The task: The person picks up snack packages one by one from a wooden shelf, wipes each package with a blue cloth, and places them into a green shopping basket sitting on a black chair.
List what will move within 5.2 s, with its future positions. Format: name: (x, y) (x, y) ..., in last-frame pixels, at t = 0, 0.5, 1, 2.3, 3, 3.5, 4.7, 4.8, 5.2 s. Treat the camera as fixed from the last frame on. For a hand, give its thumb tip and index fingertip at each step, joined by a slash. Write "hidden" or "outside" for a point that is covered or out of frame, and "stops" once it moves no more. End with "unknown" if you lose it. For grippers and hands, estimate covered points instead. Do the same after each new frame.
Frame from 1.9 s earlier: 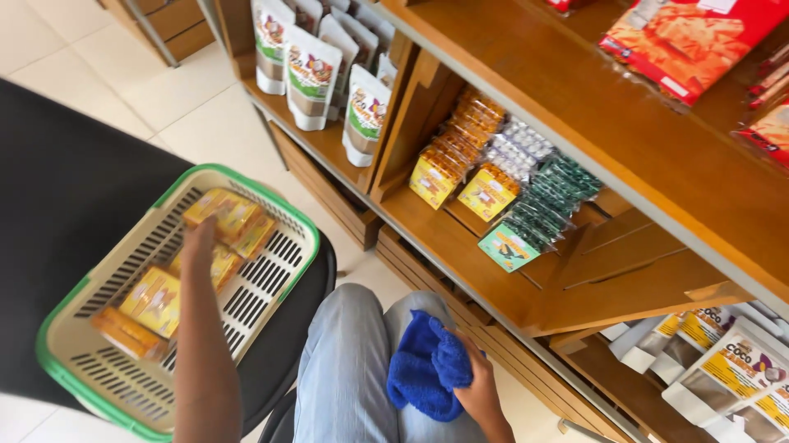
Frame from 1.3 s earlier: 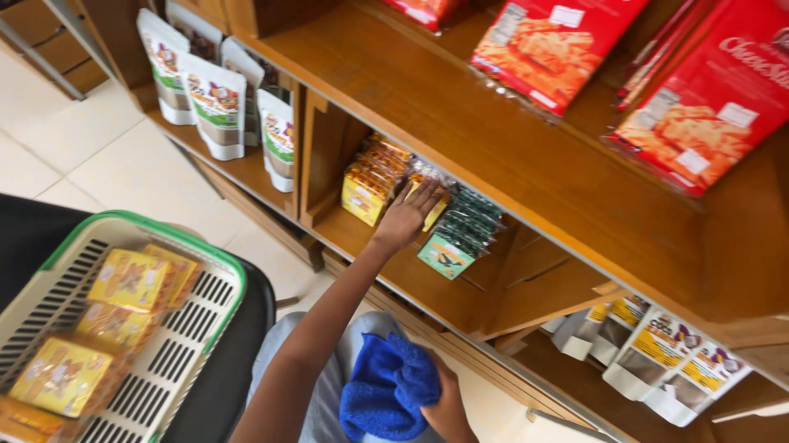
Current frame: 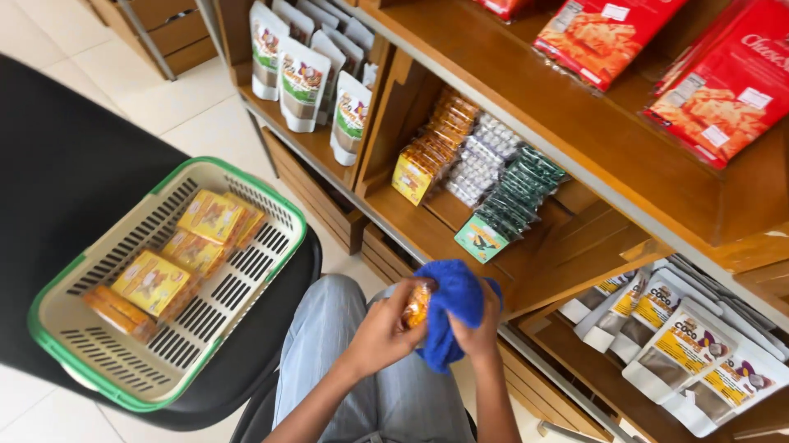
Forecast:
blue cloth: (454, 308) (428, 319) (393, 325) (353, 359) (380, 348) (413, 220) (422, 218) stops
yellow snack package: (417, 305) (392, 306) (358, 274) (201, 191) (212, 197) (195, 202) stops
left hand: (435, 327)/(426, 284) (394, 320)/(386, 291) (358, 303)/(355, 284) (201, 213)/(186, 236) (204, 203)/(196, 213) (227, 286)/(192, 281) (161, 293)/(156, 295) (165, 278)/(161, 290) (169, 262)/(150, 288)
right hand: (441, 303)/(447, 286) (411, 315)/(433, 274) (388, 327)/(398, 308) (356, 365)/(350, 336) (409, 338)/(409, 307) (408, 192)/(416, 157) (414, 182)/(432, 150) (415, 183)/(431, 151) (422, 182)/(435, 155)

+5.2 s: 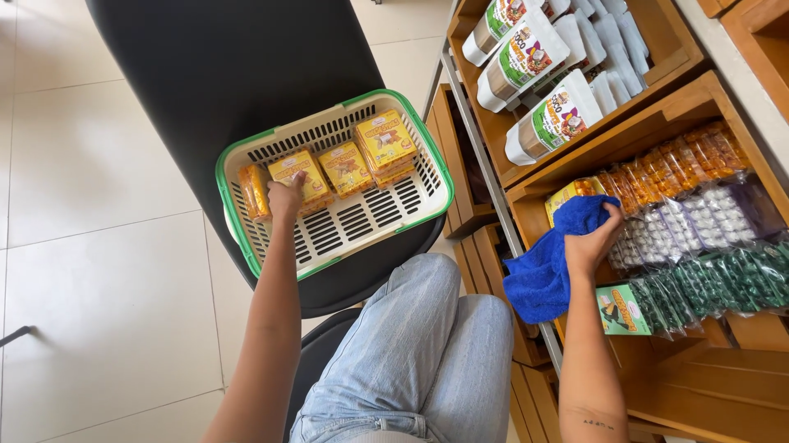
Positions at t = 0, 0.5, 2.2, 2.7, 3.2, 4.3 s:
blue cloth: (554, 260) (564, 296) hidden hidden (428, 370) (578, 426)
yellow snack package: (567, 201) (529, 278) (473, 304) (366, 171) (334, 182) (340, 181)
yellow snack package: hidden (596, 217) (596, 217) (596, 217) (596, 217) (633, 229)
left hand: (304, 171)/(278, 184) (469, 240)/(485, 222) (439, 296)/(462, 277) (361, 165)/(365, 163) (323, 169)/(317, 177) (557, 224)/(586, 213)
right hand: (573, 222)/(608, 204) (559, 270)/(588, 238) unknown

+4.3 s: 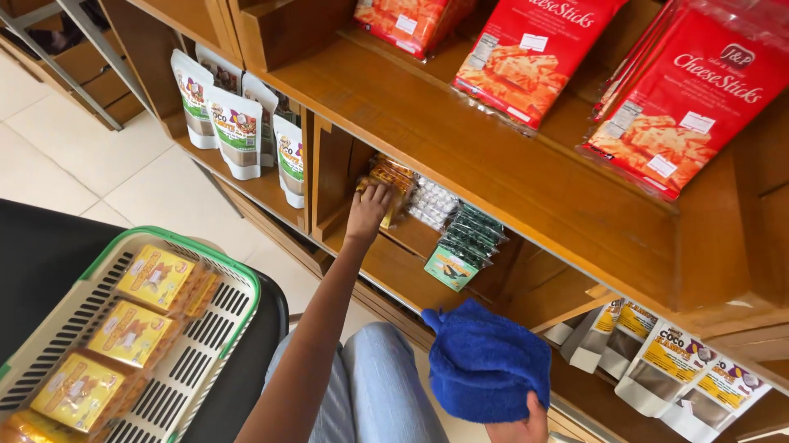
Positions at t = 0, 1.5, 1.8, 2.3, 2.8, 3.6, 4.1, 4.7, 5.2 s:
blue cloth: (486, 361) (423, 323) (398, 394) (351, 352) (350, 323) (349, 363) (393, 351) (407, 359) (407, 373)
yellow snack package: (376, 202) outside outside (163, 429) outside (137, 340) (153, 296) (116, 325) (116, 325)
left hand: (378, 211)/(390, 189) (325, 375)/(315, 339) (340, 416)/(328, 325) (294, 424)/(316, 321) (304, 401)/(314, 339) (154, 323)/(167, 317) (181, 273)/(147, 272) (322, 255)/(291, 218) (380, 212)/(391, 190)
right hand: (533, 397)/(510, 357) (407, 356)/(415, 326) (369, 428)/(377, 375) (349, 422)/(348, 376) (359, 347)/(372, 310) (380, 356)/(376, 341) (410, 336)/(411, 318) (430, 341)/(430, 326) (456, 372)/(440, 354)

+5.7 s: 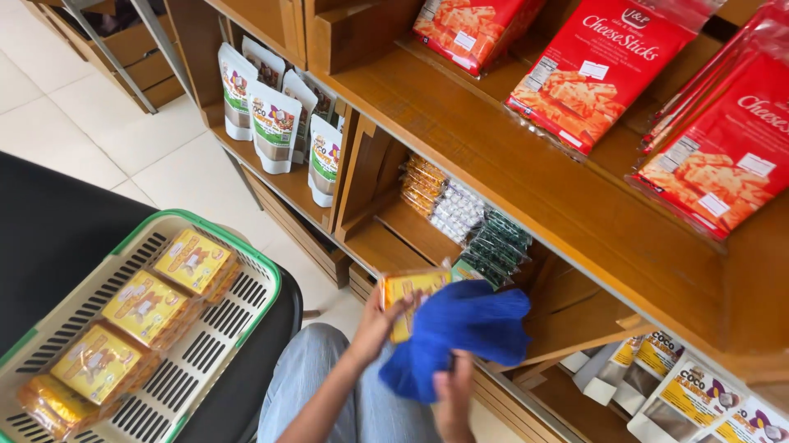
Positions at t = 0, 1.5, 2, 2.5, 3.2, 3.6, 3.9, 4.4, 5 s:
blue cloth: (456, 335) hidden hidden (462, 317) (417, 380) (415, 394) (527, 366) (464, 378) (466, 366)
yellow snack package: (415, 302) (363, 395) (392, 348) outside (95, 365) (124, 349) (89, 359) stops
left hand: (410, 298)/(406, 279) (376, 392)/(359, 367) (394, 347)/(387, 329) (397, 442)/(374, 387) (103, 329)/(99, 335) (125, 318)/(108, 317) (248, 279)/(229, 262) (453, 175)/(450, 162) (459, 161)/(454, 140)

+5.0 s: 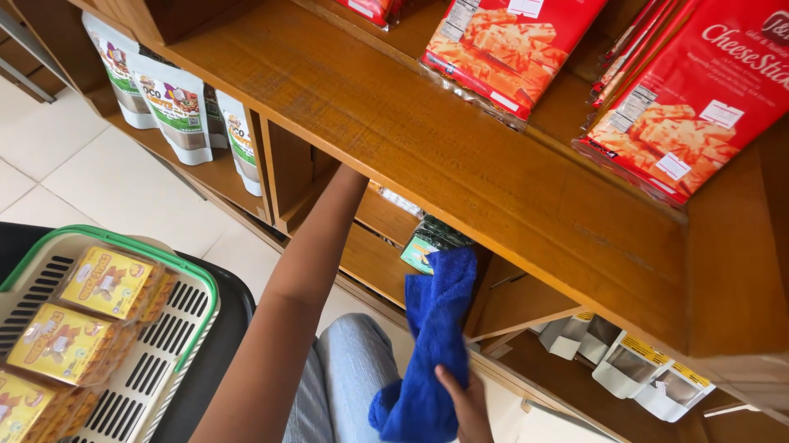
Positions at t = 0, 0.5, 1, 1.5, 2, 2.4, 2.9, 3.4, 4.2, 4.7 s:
blue cloth: (429, 348) (439, 358) (287, 405) (243, 403) (330, 377) (406, 347) (363, 362) (308, 353) outside (363, 421)
yellow snack package: hidden (351, 297) (316, 402) outside (185, 384) outside outside outside outside outside
left hand: (402, 131)/(394, 108) (310, 260)/(327, 244) (281, 355)/(301, 324) (165, 372)/(175, 339) (132, 373)/(135, 346) (146, 437)/(168, 417) outside/(302, 412) (140, 412)/(208, 374) outside/(306, 437) outside/(282, 434)
right hand: (444, 368)/(442, 361) (446, 405)/(477, 349) outside/(262, 439) (334, 395)/(328, 348) (435, 390)/(403, 342) (433, 336)/(421, 301) (370, 357)/(368, 309) (364, 341)/(360, 269) outside/(503, 383) (433, 437)/(491, 301)

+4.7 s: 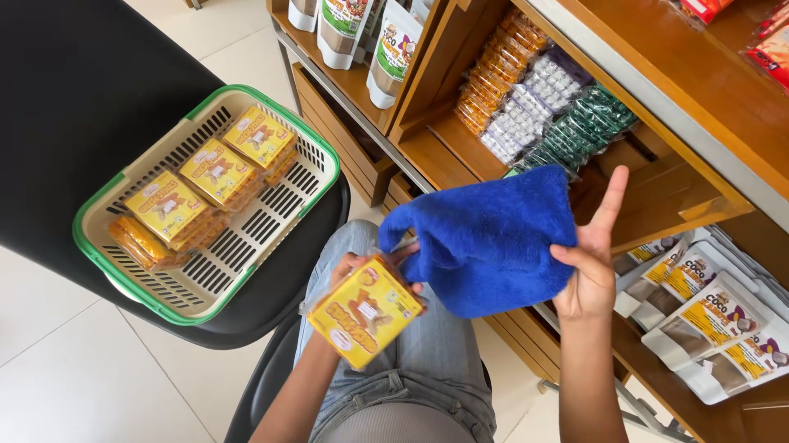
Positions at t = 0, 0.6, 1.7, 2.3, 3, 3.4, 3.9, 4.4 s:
blue cloth: (491, 242) (495, 266) (375, 270) (440, 286) (421, 163) (378, 274) (382, 285) (379, 285)
yellow snack package: (365, 311) (377, 337) (287, 343) (275, 375) (242, 239) (263, 371) (245, 350) (255, 309)
left hand: (363, 259)/(413, 248) (391, 284)/(420, 294) (295, 298)/(311, 305) (298, 315)/(330, 334) (234, 190)/(294, 171) (264, 322)/(306, 324) (250, 296)/(300, 296) (244, 275)/(289, 267)
right hand: (554, 255)/(623, 170) (557, 286)/(619, 168) (444, 313)/(442, 302) (529, 257)/(554, 217) (522, 141)/(517, 136) (447, 326)/(439, 304) (462, 311)/(458, 301) (395, 260)/(398, 250)

